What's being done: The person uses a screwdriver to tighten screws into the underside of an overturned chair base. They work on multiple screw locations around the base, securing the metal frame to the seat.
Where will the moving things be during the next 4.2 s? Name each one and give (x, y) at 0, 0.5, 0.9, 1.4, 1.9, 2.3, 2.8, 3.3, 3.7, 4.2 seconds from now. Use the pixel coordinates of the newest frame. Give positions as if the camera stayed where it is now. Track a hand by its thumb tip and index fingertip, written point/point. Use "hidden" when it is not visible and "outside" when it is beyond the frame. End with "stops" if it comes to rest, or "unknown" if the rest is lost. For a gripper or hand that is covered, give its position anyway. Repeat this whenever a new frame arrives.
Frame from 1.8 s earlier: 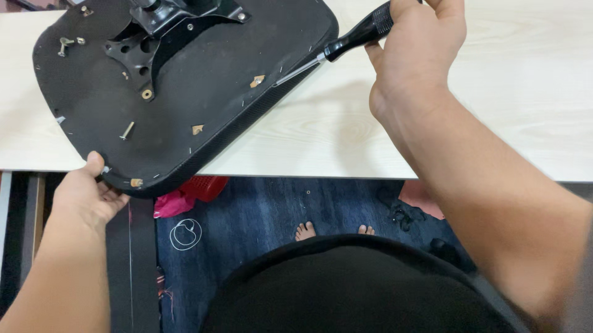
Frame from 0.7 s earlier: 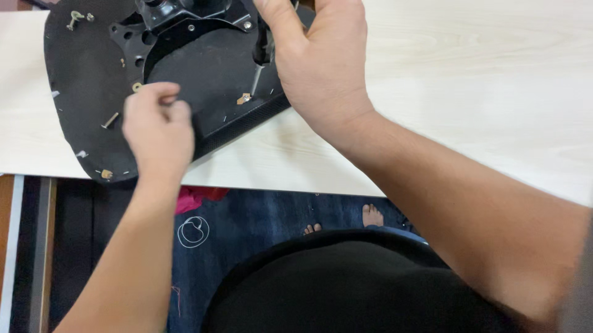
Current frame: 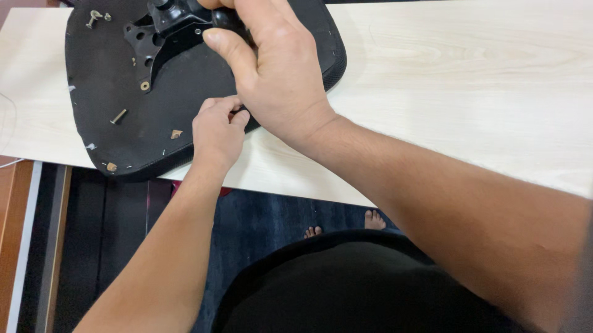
black-handled screwdriver: (232, 24) (222, 26) (171, 47) (176, 36) (172, 36) (180, 22) (175, 30) (185, 20) (176, 20) (212, 63)
left hand: (244, 114)/(244, 100) (242, 110)/(240, 103) (249, 103)/(241, 89) (240, 103)/(240, 115) (246, 103)/(244, 112) (250, 101)/(244, 107) (248, 105)/(240, 115) (250, 105)/(243, 108) stops
right hand: (216, 31)/(216, 11) (210, 40)/(199, 12) (174, 69)/(148, 21) (184, 46)/(153, 10) (172, 35)/(151, 13) (165, 37)/(155, 11) (167, 50)/(157, 12) (184, 28)/(164, 5) (160, 31)/(146, 6) (159, 40)/(159, 24)

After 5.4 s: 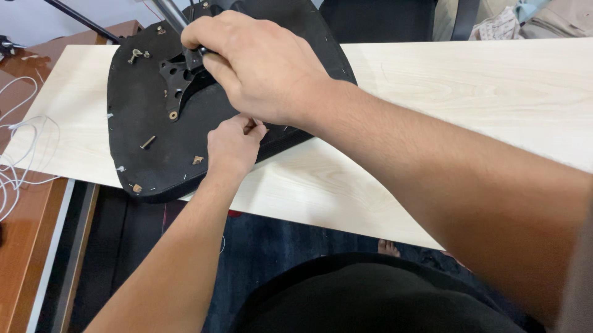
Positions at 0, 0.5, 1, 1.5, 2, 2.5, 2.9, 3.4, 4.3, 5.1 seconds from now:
black-handled screwdriver: (204, 54) (204, 67) (220, 74) (229, 100) (250, 112) (252, 116) (198, 66) (218, 86) (250, 119) (251, 119)
left hand: (263, 128)/(259, 127) (267, 124)/(258, 129) (249, 92)/(242, 87) (245, 92)/(242, 85) (257, 137)/(248, 109) (254, 143)/(257, 118) (259, 134)/(254, 129) (263, 126)/(254, 113) (265, 140)/(260, 137) (263, 140)/(259, 139)
right hand: (204, 60)/(195, 49) (204, 70)/(195, 64) (202, 84)/(208, 46) (236, 96)/(216, 51) (220, 70)/(223, 49) (214, 66)/(219, 69) (177, 78)/(189, 47) (202, 95)/(188, 65) (202, 89)/(232, 67) (208, 88)/(237, 64)

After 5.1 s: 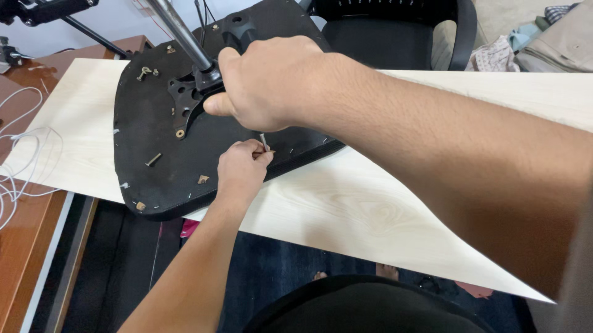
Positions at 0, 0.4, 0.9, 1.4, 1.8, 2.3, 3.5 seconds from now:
black-handled screwdriver: (262, 136) (259, 136) (257, 132) (258, 133) (258, 133) (252, 113) (255, 134)
left hand: (269, 154)/(265, 152) (270, 155)/(266, 151) (266, 153)/(266, 148) (267, 155)/(266, 142) (264, 160)/(260, 135) (265, 166)/(255, 132) (267, 143)/(268, 140)
right hand: (223, 105)/(251, 82) (239, 111)/(230, 87) (222, 103)/(234, 75) (248, 116)/(227, 92) (230, 104)/(222, 82) (226, 93)/(252, 92) (222, 101)/(228, 77)

